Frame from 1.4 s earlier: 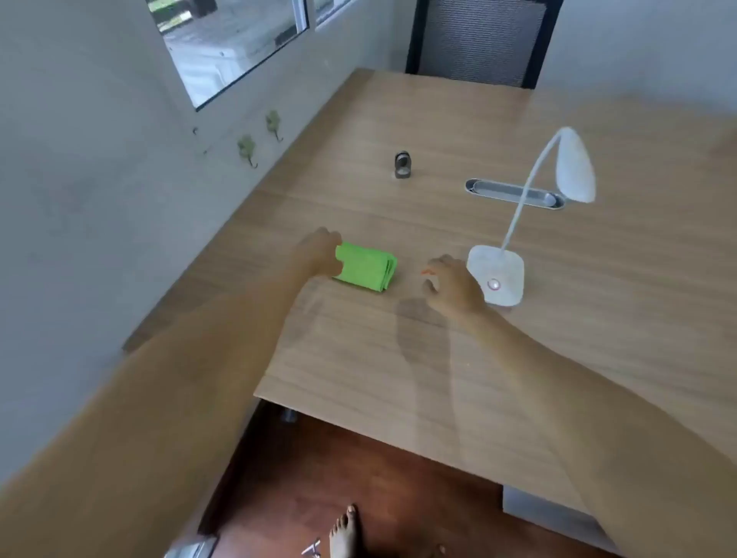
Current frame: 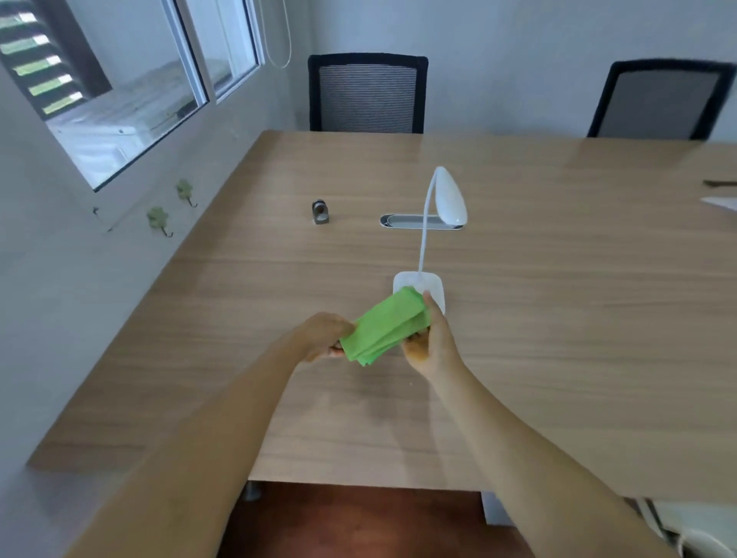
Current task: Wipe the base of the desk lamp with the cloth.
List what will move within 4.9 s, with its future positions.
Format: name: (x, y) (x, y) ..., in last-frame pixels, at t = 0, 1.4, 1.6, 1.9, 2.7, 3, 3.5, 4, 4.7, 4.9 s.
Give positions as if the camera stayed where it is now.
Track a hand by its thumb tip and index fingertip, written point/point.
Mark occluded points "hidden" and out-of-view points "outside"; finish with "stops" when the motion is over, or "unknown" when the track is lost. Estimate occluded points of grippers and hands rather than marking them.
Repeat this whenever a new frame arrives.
green cloth: (386, 326) (431, 315) (418, 291) (426, 320) (419, 311) (432, 286) (438, 287) (439, 290) (428, 281) (410, 310)
left hand: (354, 329)/(355, 334) (392, 319)/(392, 304) stops
right hand: (422, 290)/(403, 293) (459, 320)/(431, 304) (440, 298)/(417, 280) (452, 333)/(430, 312) (439, 323)/(415, 304) (449, 293)/(430, 279) (449, 279)/(440, 277) (441, 286)/(440, 282) (450, 296)/(439, 286) (430, 314)/(414, 301)

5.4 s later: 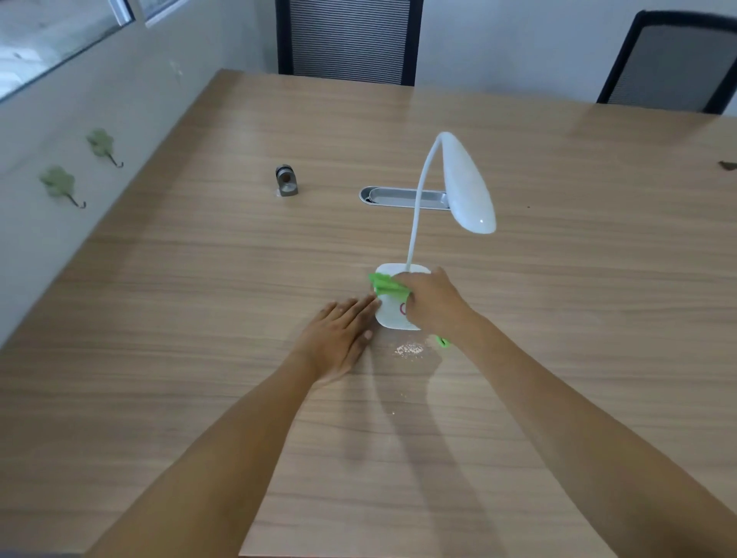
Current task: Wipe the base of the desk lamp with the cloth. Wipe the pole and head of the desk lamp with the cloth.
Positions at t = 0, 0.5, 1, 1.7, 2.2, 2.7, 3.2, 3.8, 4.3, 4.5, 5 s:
green cloth: (390, 285) (410, 289) (413, 312) (440, 271) (419, 295) (457, 291) (532, 144) (500, 206) (508, 229) (484, 183) (483, 226)
white gooseneck desk lamp: (415, 231) (415, 231) (415, 231) (415, 231) (415, 231) (415, 231) (415, 231) (418, 244) (418, 247) stops
left hand: (366, 333)/(370, 307) (366, 332)/(374, 302) (365, 331)/(372, 303) (389, 309)/(380, 273) (389, 311)/(381, 273) (388, 305)/(378, 273) (464, 118)/(459, 125) (452, 145)/(458, 140) (456, 143)/(459, 140) stops
right hand: (410, 298)/(391, 278) (442, 302)/(411, 287) (438, 324)/(409, 310) (463, 281)/(443, 260) (439, 306)/(419, 286) (490, 302)/(458, 279) (593, 177)/(534, 127) (603, 196)/(491, 181) (605, 222)/(492, 206) (552, 187)/(469, 169) (566, 263)/(485, 229)

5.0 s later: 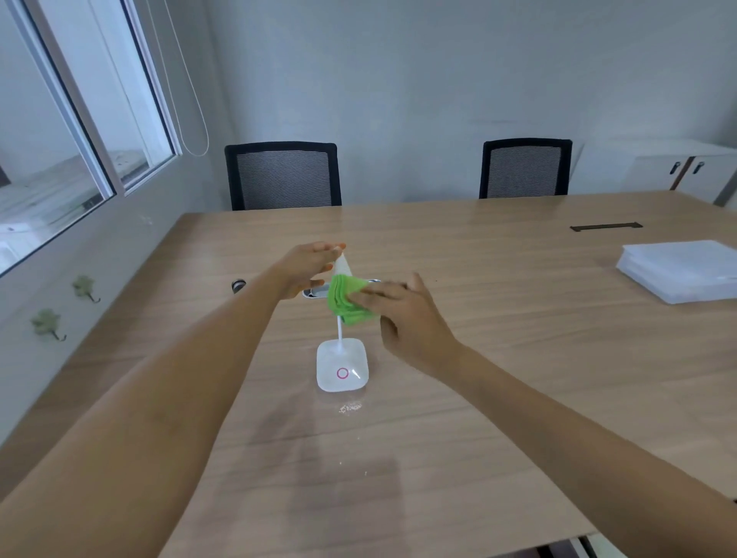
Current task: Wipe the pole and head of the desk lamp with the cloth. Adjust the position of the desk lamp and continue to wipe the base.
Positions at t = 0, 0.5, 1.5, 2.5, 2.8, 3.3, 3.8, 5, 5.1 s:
green cloth: (348, 298) (338, 318) (357, 379) (364, 352) (355, 369) (348, 395) (371, 402) (387, 378) (386, 377)
white gooseneck desk lamp: (340, 324) (341, 321) (339, 318) (309, 320) (310, 321) (309, 321) (308, 320) (322, 319) (323, 318)
left hand: (341, 250)/(347, 246) (342, 249)/(348, 246) (312, 347)/(316, 324) (316, 383)/(315, 381) (328, 394)/(317, 364) (323, 389)/(317, 359) (322, 388)/(316, 356) (341, 367)/(322, 351) (352, 378)/(318, 360)
right hand: (393, 310)/(354, 300) (380, 325)/(342, 312) (384, 415)/(363, 387) (384, 361)/(368, 344) (374, 384)/(354, 364) (374, 417)/(346, 400) (392, 400)/(368, 388) (409, 384)/(388, 369) (407, 385)/(387, 368)

